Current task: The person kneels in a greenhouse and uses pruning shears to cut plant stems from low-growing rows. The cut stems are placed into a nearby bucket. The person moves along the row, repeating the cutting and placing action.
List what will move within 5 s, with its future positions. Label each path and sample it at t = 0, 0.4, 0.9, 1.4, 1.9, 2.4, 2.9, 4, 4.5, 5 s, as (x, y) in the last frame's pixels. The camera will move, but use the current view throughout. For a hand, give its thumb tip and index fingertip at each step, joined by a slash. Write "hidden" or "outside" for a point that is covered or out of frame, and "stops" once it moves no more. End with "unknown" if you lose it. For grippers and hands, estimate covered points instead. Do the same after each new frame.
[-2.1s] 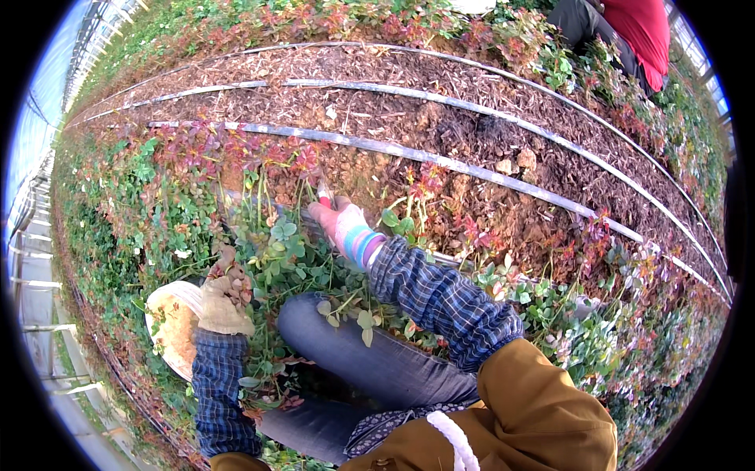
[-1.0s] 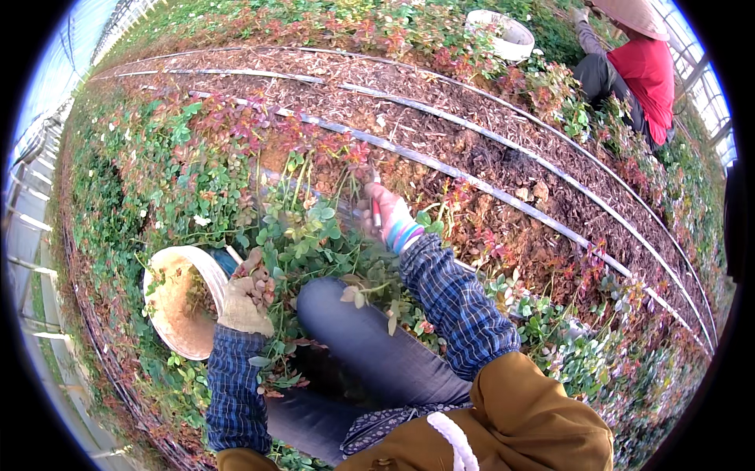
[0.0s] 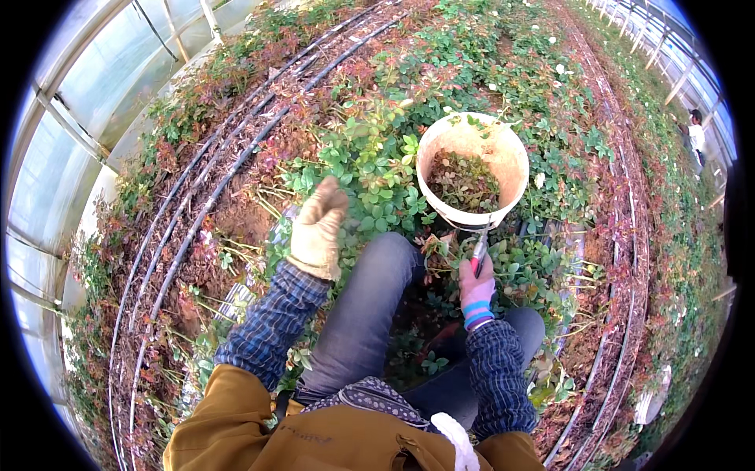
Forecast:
red-handled pruning shears: (479, 251) (459, 286) (472, 283) (492, 264) (375, 168) (390, 188) (379, 137) (372, 145) (370, 131) (381, 122)
left hand: (342, 205)/(329, 178) (368, 140)/(344, 112) (391, 207)/(396, 200) (361, 153)/(338, 126) (368, 187)/(368, 178) (349, 164)/(350, 138) (366, 185)/(366, 167) (362, 181)/(364, 167) (366, 182)/(369, 169) (369, 185)/(371, 168)
right hand: (465, 260)/(478, 251) (445, 288)/(462, 284) (458, 289)/(470, 285) (473, 280)/(501, 252) (375, 195)/(386, 155) (395, 192)/(399, 187) (379, 148)/(392, 130) (370, 149)/(369, 153) (368, 136)/(372, 139) (374, 118)/(383, 127)

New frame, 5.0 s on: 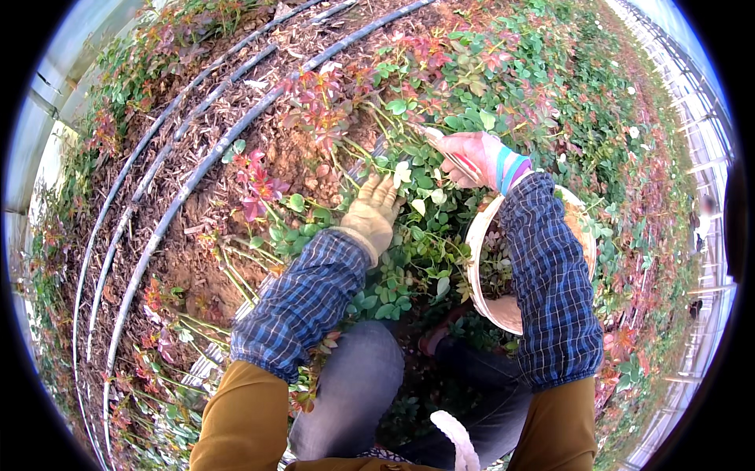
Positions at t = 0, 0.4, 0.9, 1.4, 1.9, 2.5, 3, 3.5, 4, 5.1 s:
red-handled pruning shears: (444, 148) (444, 146) (428, 151) (435, 160) (431, 162) (426, 152) (422, 141) (406, 146) (393, 130) (379, 116)
right hand: (437, 141)/(441, 154) (442, 133)/(438, 149) (429, 164)/(436, 145) (431, 179)/(451, 159) (425, 183)/(451, 158) (423, 153)/(422, 161) (420, 161)/(438, 147) (403, 161)/(403, 159) (389, 145)/(397, 139) (377, 124)/(379, 125)

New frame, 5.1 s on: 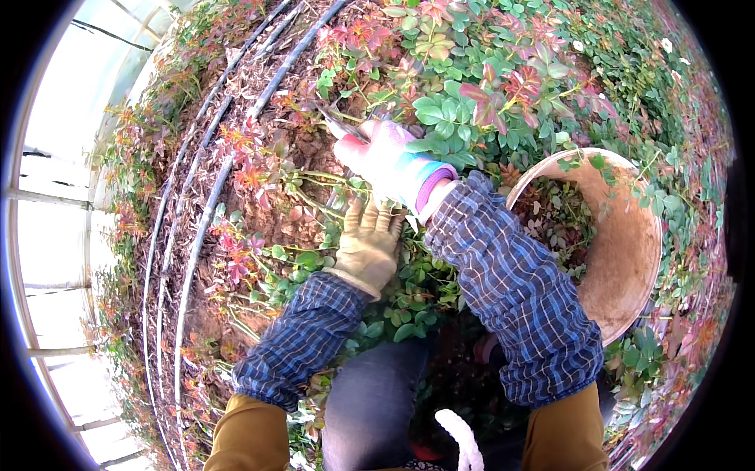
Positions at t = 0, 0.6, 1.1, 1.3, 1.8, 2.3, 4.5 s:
red-handled pruning shears: (342, 131) (341, 127) (323, 230) (300, 202) (300, 208) (298, 205) (352, 223)
left hand: (397, 239)/(397, 207) (353, 219)/(376, 195) (391, 206)/(402, 192) (395, 193)/(405, 178) (395, 184)/(408, 166) (392, 181)/(408, 161) (334, 225)/(348, 200)
right hand: (336, 143)/(351, 138) (340, 142)/(351, 146) (329, 261)/(339, 218) (299, 216)/(315, 211) (296, 220)/(313, 212) (291, 216)/(314, 209) (361, 246)/(372, 210)

